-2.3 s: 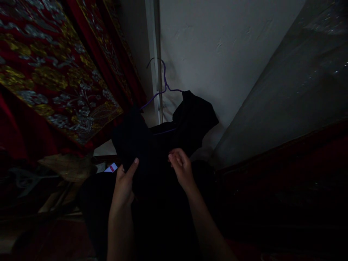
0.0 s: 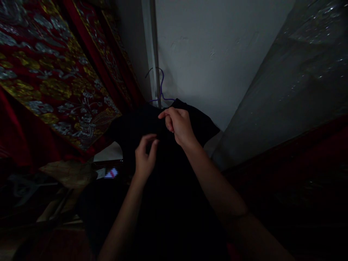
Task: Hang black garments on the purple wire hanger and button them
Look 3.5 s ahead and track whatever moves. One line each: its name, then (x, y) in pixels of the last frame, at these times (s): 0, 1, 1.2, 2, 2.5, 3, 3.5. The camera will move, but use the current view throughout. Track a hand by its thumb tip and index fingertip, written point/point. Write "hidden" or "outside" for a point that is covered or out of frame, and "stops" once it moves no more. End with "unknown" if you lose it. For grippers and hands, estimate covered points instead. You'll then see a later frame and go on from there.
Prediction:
black short-sleeved shirt: (166, 170) (159, 169) (156, 173) (160, 197) (161, 177) (158, 178) (169, 182)
left hand: (157, 141)/(157, 136) (95, 114)/(100, 119) unknown
right hand: (164, 106)/(160, 117) (160, 147)/(158, 154) (159, 160)/(157, 168) (152, 173)/(150, 157) (163, 129)/(158, 120) (161, 122)/(162, 126) (182, 129)/(188, 137)

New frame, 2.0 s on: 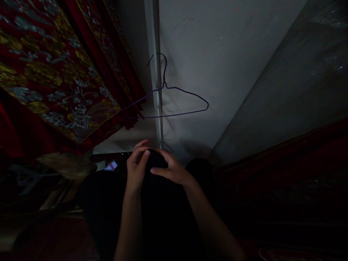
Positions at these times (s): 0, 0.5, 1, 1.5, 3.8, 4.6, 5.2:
black short-sleeved shirt: (158, 192) (160, 172) (156, 173) (168, 177) (170, 167) (156, 181) (145, 187)
purple wire hanger: (165, 98) (165, 98) (165, 98) (165, 98) (163, 96) (143, 124) (111, 129)
left hand: (148, 152)/(151, 151) (139, 148)/(137, 151) (136, 144)/(133, 148) (125, 146)/(121, 146) (124, 112)/(126, 113) (129, 98)/(151, 110) (112, 115)/(108, 123)
right hand: (150, 168)/(148, 152) (163, 123)/(158, 114) (161, 116)/(162, 120) (182, 124)/(189, 132) (217, 103)/(207, 110) (168, 196)/(156, 172) (171, 119)/(170, 126)

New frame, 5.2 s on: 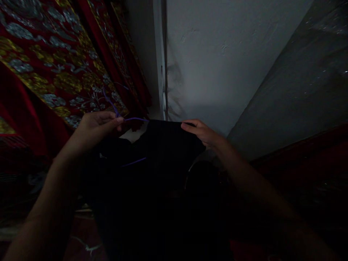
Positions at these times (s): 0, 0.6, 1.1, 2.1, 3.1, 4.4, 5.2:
black short-sleeved shirt: (155, 185) (167, 149) (169, 166) (168, 163) (170, 162) (171, 166) (168, 168)
purple wire hanger: (124, 130) (162, 82) (163, 89) (166, 103) stops
left hand: (125, 118)/(121, 126) (151, 133)/(148, 119) (155, 132)/(138, 130) (165, 160)/(165, 155) (169, 162)/(170, 158) (169, 113)/(168, 114) (139, 141)/(142, 144)
right hand: (179, 122)/(177, 128) (218, 84)/(210, 88) unknown

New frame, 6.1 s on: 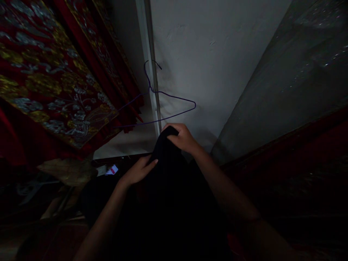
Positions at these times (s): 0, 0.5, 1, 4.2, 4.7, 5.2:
black short-sleeved shirt: (166, 178) (158, 175) (153, 168) (167, 166) (168, 157) (165, 143)
purple wire hanger: (153, 102) (153, 102) (153, 102) (148, 102) (145, 97) (126, 91)
left hand: (156, 158)/(159, 160) (138, 160)/(136, 165) (121, 147)/(116, 153) (133, 105)/(135, 101) (125, 107)/(126, 108) (120, 96)/(119, 100)
right hand: (167, 136)/(162, 134) (164, 123)/(165, 127) (168, 125)/(172, 130) unknown

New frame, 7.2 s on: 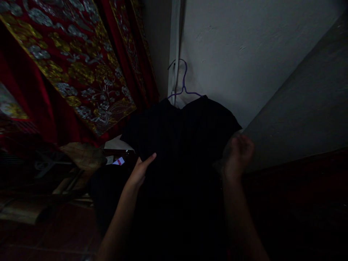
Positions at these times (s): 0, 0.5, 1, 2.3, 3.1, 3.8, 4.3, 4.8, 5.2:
black short-sleeved shirt: (179, 163) (168, 158) (167, 159) (174, 159) (176, 159) (168, 160) (174, 180) (179, 195) (181, 182)
left hand: (156, 153)/(153, 149) (155, 165)/(149, 158) (158, 172)/(154, 163) (176, 169)/(174, 172) (180, 120)/(182, 111) unknown
right hand: (234, 140)/(240, 137) (171, 159)/(169, 167) (176, 161)/(176, 164) (188, 117)/(188, 120) (187, 116)/(187, 122) (167, 153)/(170, 158) (181, 160)/(181, 164) (188, 148)/(177, 150) (188, 143)/(183, 143)

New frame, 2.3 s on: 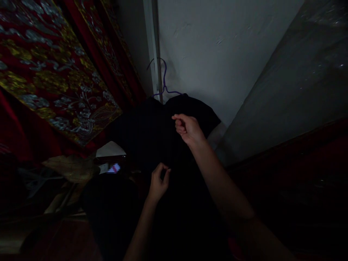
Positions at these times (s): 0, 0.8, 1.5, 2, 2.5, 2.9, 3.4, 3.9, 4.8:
black short-sleeved shirt: (166, 159) (166, 159) (160, 161) (168, 180) (173, 195) (174, 181) (164, 179) (161, 180) (167, 168)
left hand: (170, 169)/(168, 172) (166, 119)/(167, 110) unknown
right hand: (174, 115)/(175, 118) (172, 115)/(174, 121) (158, 154)/(161, 159) (173, 159)/(174, 162) (179, 146)/(169, 150) (177, 141)/(173, 142) (174, 127)/(172, 129) (172, 125)/(169, 127) (190, 132)/(195, 136)

